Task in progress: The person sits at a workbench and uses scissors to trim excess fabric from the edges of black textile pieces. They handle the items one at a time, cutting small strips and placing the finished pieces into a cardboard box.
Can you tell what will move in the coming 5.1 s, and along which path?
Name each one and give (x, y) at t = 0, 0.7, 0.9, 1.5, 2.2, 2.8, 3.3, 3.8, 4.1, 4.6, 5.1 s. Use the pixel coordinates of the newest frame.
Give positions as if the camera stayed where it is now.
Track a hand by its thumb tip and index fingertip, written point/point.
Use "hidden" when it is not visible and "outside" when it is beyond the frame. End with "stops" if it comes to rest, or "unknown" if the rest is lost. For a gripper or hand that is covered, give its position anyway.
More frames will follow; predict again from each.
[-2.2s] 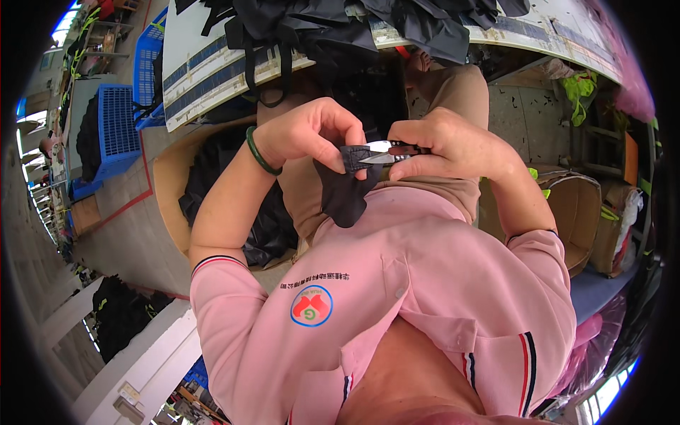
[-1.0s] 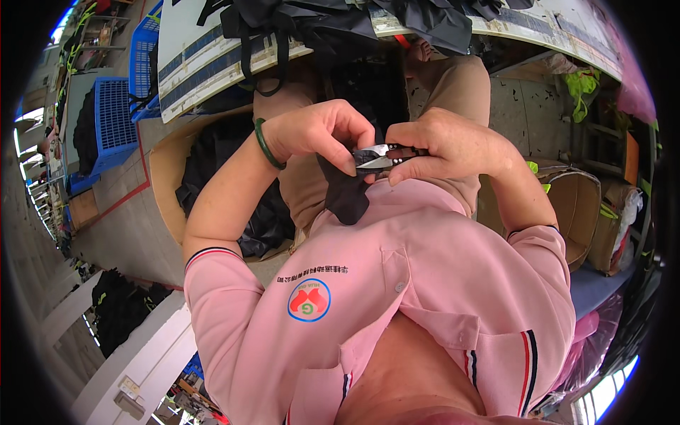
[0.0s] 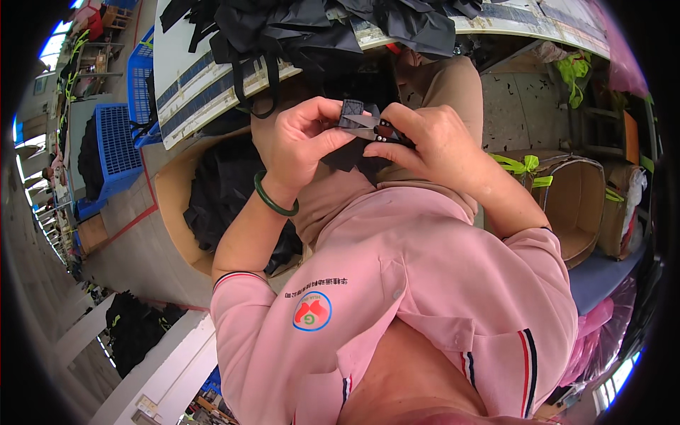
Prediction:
thread snip scissors: (376, 129) (376, 127) (381, 130) (398, 77) (418, 161) (430, 76) (429, 73) (421, 89) (435, 91) (414, 100) (406, 101)
black fabric piece: (350, 147) (358, 158) (357, 157) (281, 170) hidden hidden hidden hidden hidden hidden hidden
black fabric piece: hidden hidden hidden hidden (351, 54) (332, 80) (333, 88) (349, 100) (365, 128) (360, 140) (375, 166)
left hand: (350, 133)/(353, 117) (357, 134)/(355, 120) (357, 132)/(357, 120) (264, 234)/(260, 224) (370, 157)/(407, 103) (330, 99)/(339, 70) (298, 97)/(303, 81) (355, 123)/(334, 85) (368, 131)/(354, 116) (351, 133)/(340, 117) (384, 128)/(395, 111)
right hand: (374, 155)/(395, 129) (371, 153)/(394, 129) (375, 153)/(404, 133) (385, 92)/(399, 83) (404, 187)/(422, 167) (423, 53)/(388, 79) (386, 95)/(411, 99) (379, 112)/(403, 109) (384, 113)/(396, 106) (388, 123)/(388, 104) (370, 144)/(375, 132)

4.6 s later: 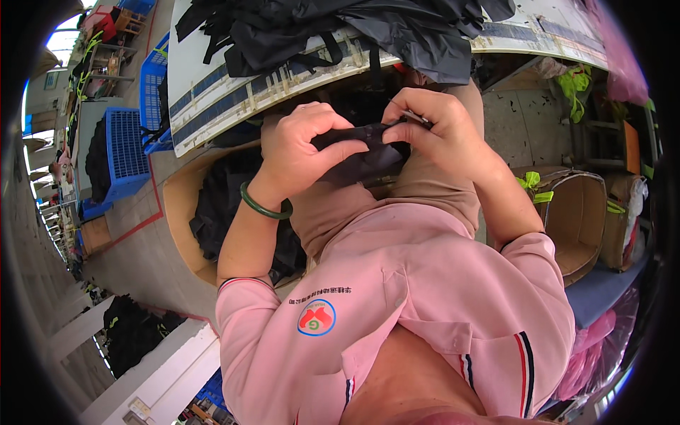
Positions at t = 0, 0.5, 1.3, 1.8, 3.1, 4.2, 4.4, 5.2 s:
thread snip scissors: (415, 118) (407, 119) (406, 84) (396, 98) (376, 126) (396, 135) (392, 138) (400, 145)
black fabric piece: (365, 155) (378, 179) (378, 150) (382, 162) (367, 109) (374, 170) (374, 173) (370, 185)
left hand: (357, 148)/(347, 133) (387, 144)/(398, 128) (363, 134)/(358, 126) (368, 147)/(365, 129) (358, 128)/(350, 121) (363, 155)/(365, 138) (366, 160)/(369, 145) (362, 172)/(368, 160)
right hand: (391, 140)/(392, 122) (374, 158)/(379, 147) (374, 109)/(373, 104) (377, 120)/(377, 125) (361, 143)/(383, 147) (391, 163)/(411, 149) (391, 166)/(411, 146) (398, 171)/(413, 158)

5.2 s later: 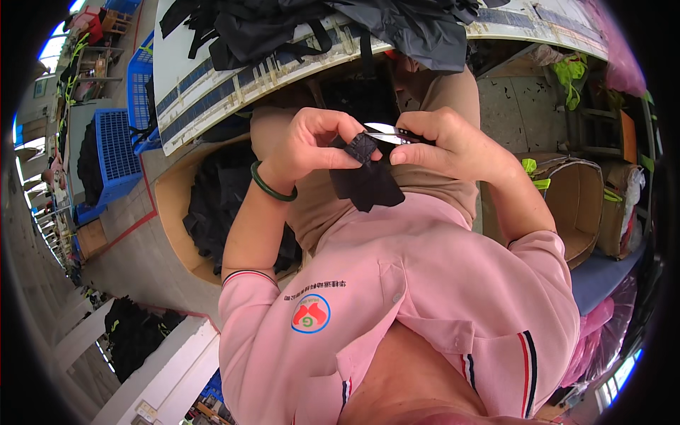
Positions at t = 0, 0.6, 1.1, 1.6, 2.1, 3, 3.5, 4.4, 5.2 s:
thread snip scissors: (395, 135) (401, 154) (395, 163) (389, 171) (401, 129) (384, 131) (442, 69) (500, 294) (392, 81)
black fabric piece: (364, 178) (349, 200) (347, 208) (350, 212) (370, 160) (369, 162) (316, 156) hidden hidden
black fabric piece: (419, 34) (419, 34) (419, 34) (419, 34) (419, 34) (419, 34) (419, 34) (418, 145) (323, 78)
left hand: (356, 165)/(362, 152) (346, 179)/(359, 170) (347, 182)/(363, 177) (356, 193)/(365, 184) (361, 138)/(368, 121) (367, 139)/(367, 123) (283, 175)/(281, 165) (426, 228)/(484, 179) (322, 97)/(323, 78)
right hand: (394, 163)/(410, 148) (403, 186)/(412, 159) (400, 191)/(411, 162) (396, 197)/(409, 169) (392, 157)/(415, 137) (380, 157)/(405, 134) (434, 78)/(450, 73) (492, 296)/(483, 289) (367, 103)/(371, 88)

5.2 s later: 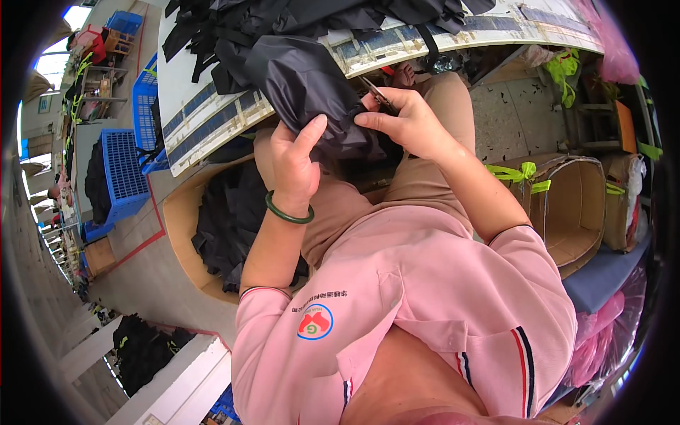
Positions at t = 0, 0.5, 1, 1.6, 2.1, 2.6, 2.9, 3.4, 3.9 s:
thread snip scissors: (380, 99) (401, 96) (411, 101) (398, 119) (401, 105) (393, 95) (386, 103) (390, 101) (357, 135)
black fabric piece: (317, 101) (334, 125) (357, 161) (351, 161) (368, 146) (371, 156) (370, 160) (350, 144) (345, 120)
left hand: (316, 119)/(317, 101) (272, 110)/(258, 97) (364, 155)/(352, 138) (339, 142)/(347, 133) (371, 142)/(361, 116) (361, 145)/(359, 135) (362, 149)/(360, 139) (333, 140)/(328, 126) (334, 135)/(328, 126)
right hand: (358, 122)/(362, 108) (380, 124)/(384, 119) (383, 130)/(387, 114) (379, 155)/(383, 146) (374, 124)/(380, 113) (372, 118)/(370, 117) (374, 125)/(370, 129) (373, 123)/(377, 118) (351, 158)/(365, 161)

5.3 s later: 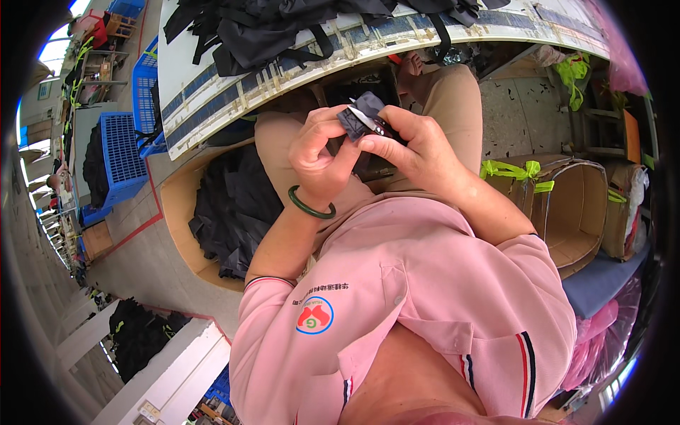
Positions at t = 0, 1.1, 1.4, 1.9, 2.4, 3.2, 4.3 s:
thread snip scissors: (373, 124) (390, 135) (395, 137) (402, 161) (396, 169) (388, 136) (406, 127)
black fabric piece: (363, 119) (369, 156) (372, 156) (366, 198) (363, 213) (366, 153) (333, 148)
left hand: (359, 135)/(352, 129) (362, 159)/(363, 146) (365, 165)/(366, 154) (352, 186)/(358, 178) (354, 193)/(368, 191) (362, 135)/(368, 119) (302, 154)/(301, 149)
right hand: (362, 144)/(386, 141) (384, 164)/(408, 140) (389, 161)/(412, 145) (402, 193)/(416, 164) (401, 195)/(412, 169) (383, 160)/(408, 138) (401, 148)/(426, 134)

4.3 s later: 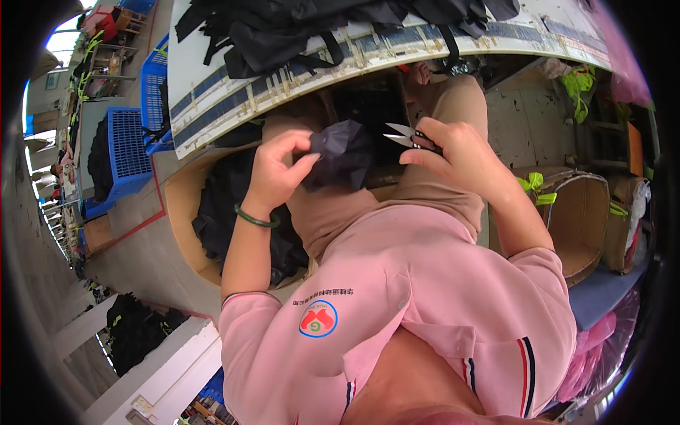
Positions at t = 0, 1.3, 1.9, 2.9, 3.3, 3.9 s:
thread snip scissors: (412, 138) (421, 123) (452, 49) (402, 43) (371, 18) (370, 64)
black fabric piece: hidden outside (401, 85) (345, 143) (332, 156) (342, 187)
left hand: (309, 160)/(308, 155) (295, 4)/outside (403, 165)/(393, 129) (295, 145)/(302, 142) (269, 188)/(277, 173) (328, 184)/(284, 164)
right hand: (406, 158)/(432, 145) (414, 97)/(410, 99) (416, 52)/(412, 50) (379, 63)/(379, 55) (348, 34)/(348, 33) (348, 83)/(358, 76)

